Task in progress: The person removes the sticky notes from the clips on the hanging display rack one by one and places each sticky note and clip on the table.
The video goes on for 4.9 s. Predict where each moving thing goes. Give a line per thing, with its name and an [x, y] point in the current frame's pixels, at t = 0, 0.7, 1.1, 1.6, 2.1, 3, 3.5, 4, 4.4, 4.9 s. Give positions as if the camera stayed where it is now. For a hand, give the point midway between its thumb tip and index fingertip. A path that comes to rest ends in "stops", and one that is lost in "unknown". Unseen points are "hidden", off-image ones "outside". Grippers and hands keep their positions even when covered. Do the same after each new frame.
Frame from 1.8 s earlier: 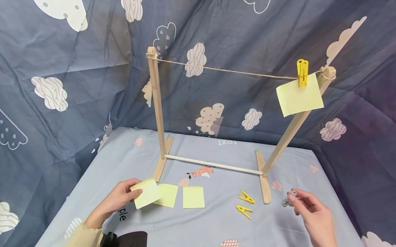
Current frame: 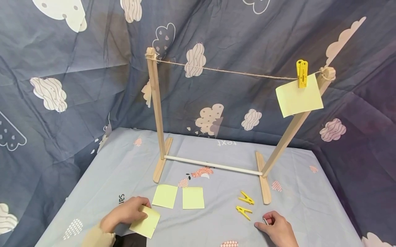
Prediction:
yellow sticky note: [299, 97] [299, 97] [299, 97] [299, 97] [299, 97] [299, 97] [299, 97] [299, 97] [291, 95] [287, 94]
left hand: [154, 214] [155, 213] [155, 212] [159, 205] [169, 188] [203, 148] [244, 124] [271, 107] [290, 101] [288, 101]
right hand: [265, 222] [264, 222] [264, 220] [266, 219] [273, 207] [318, 125] [312, 68] [308, 59] stops

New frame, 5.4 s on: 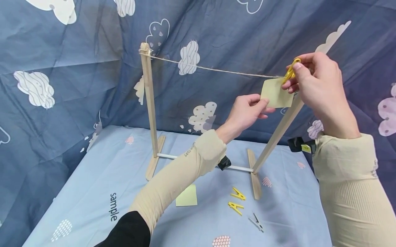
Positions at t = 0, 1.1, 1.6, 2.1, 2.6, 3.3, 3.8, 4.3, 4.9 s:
yellow sticky note: [277, 93] [275, 102] [260, 98] [234, 121] [205, 155] [183, 195] [177, 214] [175, 225] [176, 230]
yellow clothespin: [291, 71] [297, 61] [305, 59] [306, 83] [309, 124] [288, 167] [275, 189] [250, 214] [238, 231]
left hand: [277, 100] [268, 106] [251, 102] [225, 118] [200, 149] [182, 185] [180, 202] [177, 214] [176, 218]
right hand: [298, 64] [307, 51] [319, 48] [318, 78] [321, 119] [298, 166] [280, 186] [251, 213] [237, 232]

